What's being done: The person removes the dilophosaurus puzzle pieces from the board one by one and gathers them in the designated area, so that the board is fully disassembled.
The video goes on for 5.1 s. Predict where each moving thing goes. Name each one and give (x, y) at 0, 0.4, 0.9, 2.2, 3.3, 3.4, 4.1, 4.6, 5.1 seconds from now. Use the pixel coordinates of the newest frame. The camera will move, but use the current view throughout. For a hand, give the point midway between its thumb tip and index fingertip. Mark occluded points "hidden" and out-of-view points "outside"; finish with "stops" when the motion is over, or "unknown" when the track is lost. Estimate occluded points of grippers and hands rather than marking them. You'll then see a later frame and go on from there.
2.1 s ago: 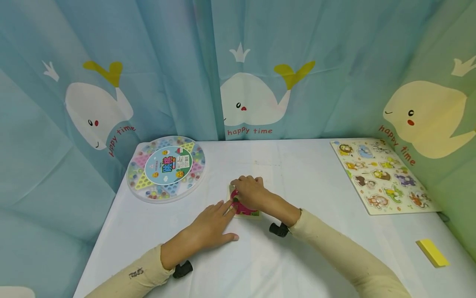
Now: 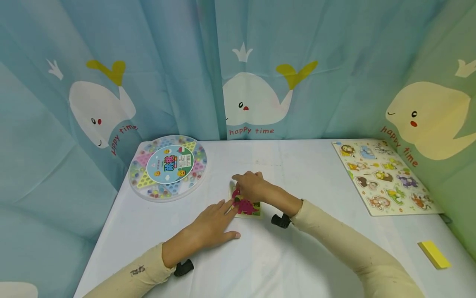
puzzle piece with pink dinosaur head: (235, 191) (235, 191) (235, 191) (235, 191) (235, 191) (235, 191) (235, 191) (236, 188) (257, 179)
right hand: (245, 186) (243, 186) (246, 188) (247, 191) (246, 185) (246, 185) (243, 183) (243, 190) (267, 177)

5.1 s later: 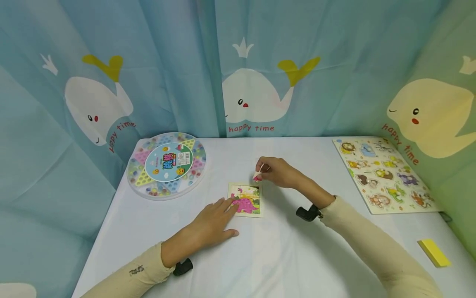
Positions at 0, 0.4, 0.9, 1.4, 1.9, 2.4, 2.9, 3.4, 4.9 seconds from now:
puzzle piece with pink dinosaur head: (257, 177) (279, 183) stops
cream puzzle piece with pink tab: (245, 190) (245, 190) (245, 190) (245, 190) (245, 190) (244, 190) (244, 189) (245, 189) (292, 178)
right hand: (267, 175) (288, 179) (288, 179) (271, 181) (255, 191) (255, 190) (255, 191) (254, 192) (303, 176)

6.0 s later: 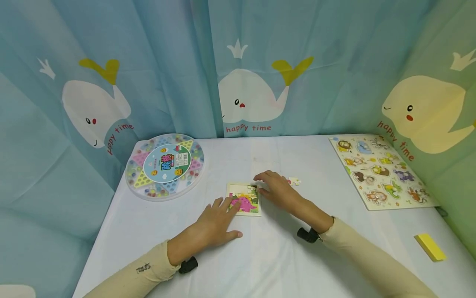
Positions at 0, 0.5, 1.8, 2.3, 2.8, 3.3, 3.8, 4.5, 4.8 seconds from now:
corner puzzle piece with green leaves: (253, 190) (253, 190) (253, 190) (253, 190) (252, 189) (250, 188) (295, 175) (311, 182) (311, 183)
right hand: (266, 186) (259, 192) (260, 192) (261, 192) (259, 192) (260, 186) (305, 172) (319, 179) (291, 178)

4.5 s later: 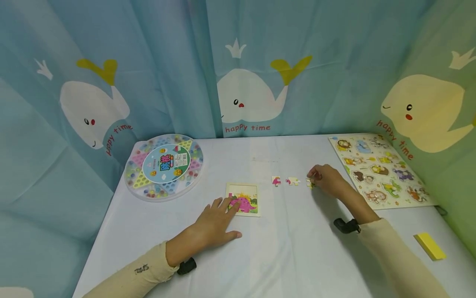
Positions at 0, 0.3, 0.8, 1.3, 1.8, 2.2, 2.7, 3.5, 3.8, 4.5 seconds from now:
pink and green edge puzzle piece: (233, 197) (233, 197) (233, 197) (233, 197) (233, 197) (233, 197) (234, 198) (279, 183) (279, 193) hidden
right hand: (319, 178) (290, 178) (247, 196) (246, 198) (246, 198) (246, 198) (245, 196) (292, 183) (291, 192) (272, 190)

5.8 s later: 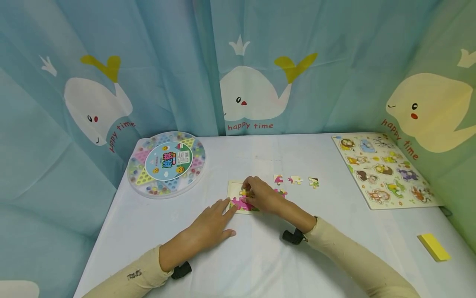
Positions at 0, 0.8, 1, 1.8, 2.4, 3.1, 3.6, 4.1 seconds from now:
pink and yellow puzzle piece: (245, 196) (260, 188) (281, 179) (298, 195) stops
right hand: (253, 195) (271, 183) (293, 176) (306, 191) (277, 192) (265, 198) stops

